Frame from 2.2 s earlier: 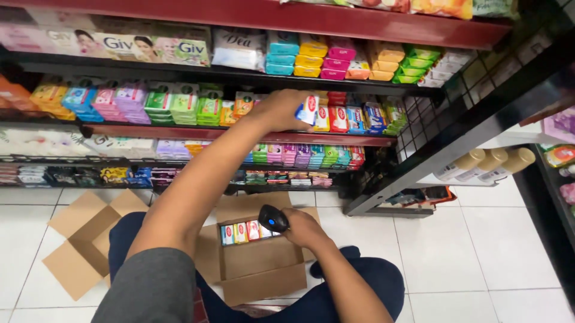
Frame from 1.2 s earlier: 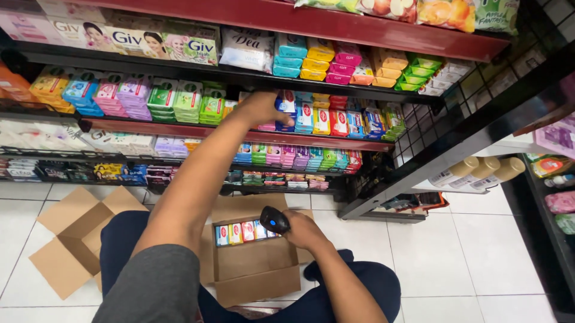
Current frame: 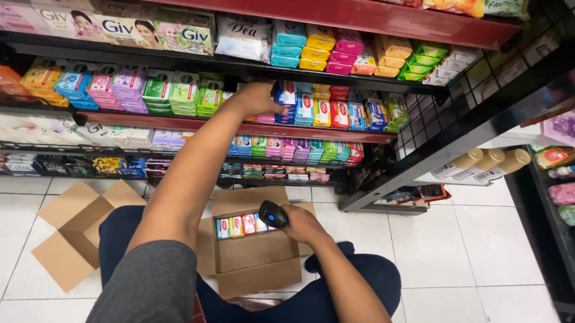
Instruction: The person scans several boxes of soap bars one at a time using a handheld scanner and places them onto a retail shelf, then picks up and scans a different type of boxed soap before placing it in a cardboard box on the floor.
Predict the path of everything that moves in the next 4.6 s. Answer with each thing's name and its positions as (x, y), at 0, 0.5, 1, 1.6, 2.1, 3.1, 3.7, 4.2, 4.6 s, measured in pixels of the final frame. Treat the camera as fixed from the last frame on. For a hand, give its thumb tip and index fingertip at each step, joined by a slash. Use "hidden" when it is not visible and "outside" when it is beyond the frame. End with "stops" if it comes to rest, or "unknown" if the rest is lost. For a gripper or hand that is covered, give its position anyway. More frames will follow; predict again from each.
black handheld barcode scanner: (273, 214) (272, 216) (272, 214) (274, 224) (264, 210) (247, 213) (248, 210) (262, 207) (254, 212)
blue and white Nuvo soap box: hidden hidden hidden hidden hidden (270, 225) (267, 224) (223, 191) (213, 179)
left hand: (283, 115)/(281, 76) (285, 115)/(283, 78) (279, 119)/(268, 86) (234, 228)/(227, 222) (253, 204)/(254, 196) (262, 217)/(262, 211) (264, 229)/(264, 218) (219, 197)/(223, 184) (209, 171)/(213, 164)
right hand: (281, 225)/(280, 213) (281, 226)/(277, 212) (282, 227)/(279, 213) (280, 237)/(277, 223) (270, 218)/(273, 205) (261, 218)/(256, 205) (260, 215)/(257, 203) (271, 216)/(271, 203) (269, 219)/(260, 207)

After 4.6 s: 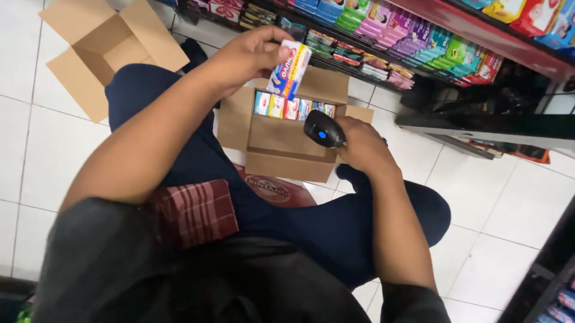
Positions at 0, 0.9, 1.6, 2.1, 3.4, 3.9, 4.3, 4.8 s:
black handheld barcode scanner: (323, 130) (328, 117) (325, 121) (324, 122) (318, 126) (312, 132) stops
blue and white Nuvo soap box: (289, 69) (298, 65) (301, 68) (301, 70) (298, 67) (303, 74) (301, 63) (289, 62)
left hand: (288, 56)/(294, 44) (303, 33)/(313, 50) (313, 48)/(309, 53) (316, 50)/(308, 56) (313, 36)/(306, 46) (321, 49)/(310, 51) (311, 75)/(316, 54) (300, 24)/(305, 40)
right hand: (340, 145)/(334, 126) (334, 137)/(338, 114) (331, 141)/(336, 118) (332, 141)/(334, 117) (329, 145)/(330, 125) (328, 149)/(323, 127) stops

